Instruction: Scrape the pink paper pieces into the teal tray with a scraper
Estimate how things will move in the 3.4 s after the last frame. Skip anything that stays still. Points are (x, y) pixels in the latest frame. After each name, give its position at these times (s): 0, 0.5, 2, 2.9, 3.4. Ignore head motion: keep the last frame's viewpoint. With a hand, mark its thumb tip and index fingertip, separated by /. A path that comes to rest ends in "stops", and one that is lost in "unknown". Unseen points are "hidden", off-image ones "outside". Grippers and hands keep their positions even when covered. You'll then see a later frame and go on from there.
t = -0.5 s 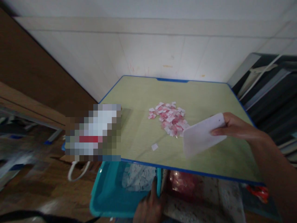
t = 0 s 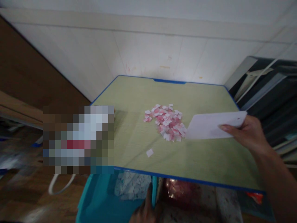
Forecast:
white plastic scraper: (215, 126) (210, 134) (202, 129) (206, 136) (211, 136)
small white paper square: hidden (183, 151) (158, 151) stops
right hand: (219, 127)/(219, 122) (214, 135)/(213, 131) (205, 133)/(203, 133) (212, 138)/(212, 138) (215, 140)/(215, 141)

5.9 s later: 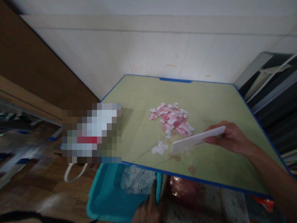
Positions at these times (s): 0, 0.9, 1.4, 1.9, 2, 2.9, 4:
white plastic scraper: (198, 139) (195, 146) (198, 137) (197, 142) (196, 141) (186, 148) (205, 156)
right hand: (203, 141)/(202, 143) (201, 148)/(194, 147) (202, 142)/(198, 142) (202, 146)/(199, 147) (202, 144)/(199, 145) (194, 150)/(184, 146) (212, 161)/(210, 160)

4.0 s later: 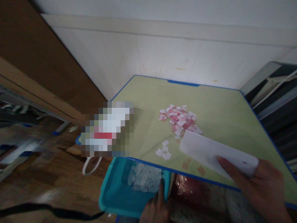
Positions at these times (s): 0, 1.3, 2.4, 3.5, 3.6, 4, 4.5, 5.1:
white plastic scraper: (217, 156) (171, 171) (222, 139) (223, 136) (218, 137) (216, 142) (217, 142) (198, 142)
small white paper square: (159, 152) (148, 160) hidden hidden hidden hidden hidden hidden
small white paper square: (165, 144) (155, 160) hidden hidden hidden hidden hidden hidden
small white paper square: hidden hidden hidden (190, 145) (190, 145) (190, 145) (190, 145) (172, 151)
left hand: (165, 207)/(170, 201) (166, 206)/(172, 194) (164, 209)/(170, 200) (162, 212)/(171, 196) (162, 213)/(171, 197) (164, 213)/(169, 201) (165, 215)/(170, 199) (160, 209)/(168, 201)
right hand: (224, 162)/(222, 160) (177, 179)/(169, 174) (229, 141)/(229, 140) (229, 137)/(224, 134) (228, 139)/(223, 137) (224, 142)/(222, 141) (225, 144)/(221, 142) (206, 147)/(198, 145)

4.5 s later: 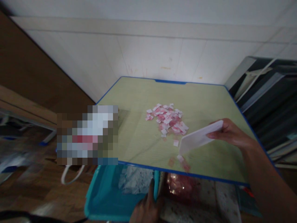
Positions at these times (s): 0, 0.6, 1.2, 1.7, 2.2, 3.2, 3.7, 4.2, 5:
white plastic scraper: (200, 138) (181, 140) (187, 146) (201, 156) (211, 156) (206, 132) (198, 144) (209, 149) (179, 152)
small white paper square: (176, 143) (158, 150) stops
small white paper square: hidden hidden hidden (175, 141) (175, 141) (175, 141) (173, 152) (175, 153) (149, 155)
left hand: (157, 216)/(162, 198) (152, 210)/(160, 201) (156, 217)/(161, 201) (154, 215)/(161, 201) (157, 217)/(162, 199) (156, 210)/(163, 197) (154, 208)/(162, 199) (155, 212)/(163, 200) (157, 212)/(162, 202)
right hand: (207, 138)/(204, 137) (188, 143)/(182, 142) (197, 145)/(191, 144) (212, 155)/(207, 151) (219, 159)/(213, 154) (211, 133)/(214, 131) (203, 144)/(206, 147) (213, 152)/(213, 153) (184, 155)/(186, 154)

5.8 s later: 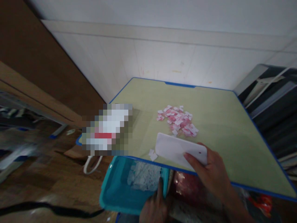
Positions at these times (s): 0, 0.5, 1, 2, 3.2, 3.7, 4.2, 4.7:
white plastic scraper: (180, 151) (179, 149) (180, 148) (187, 157) (169, 170) (183, 166) (157, 172) (161, 145)
small white paper square: (151, 153) (149, 156) (149, 156) (149, 156) (146, 159) (144, 161) (143, 164) hidden
left hand: (161, 207)/(169, 196) (163, 208)/(170, 196) (163, 208)/(171, 190) (164, 208)/(170, 195) (165, 208)/(172, 186) (167, 215)/(171, 195) unknown
right hand: (186, 155)/(188, 151) (186, 154)/(186, 149) (185, 153)/(188, 148) (190, 165)/(190, 166) (174, 180)/(167, 173) (185, 175)/(183, 172) (162, 182)/(158, 174) (166, 156)/(163, 149)

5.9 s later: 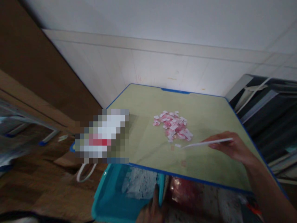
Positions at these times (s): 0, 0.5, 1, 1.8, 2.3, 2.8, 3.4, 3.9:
white plastic scraper: (207, 144) (202, 136) (188, 141) (150, 151) (182, 135) (167, 149) (191, 147) (207, 146)
small white paper square: (178, 146) (177, 145) (168, 150) (134, 164) hidden hidden hidden hidden
right hand: (208, 145)/(203, 144) (206, 139)/(204, 139) (194, 142)/(192, 142) (158, 153)/(158, 152) (186, 136)/(182, 135) (173, 149)/(168, 149) unknown

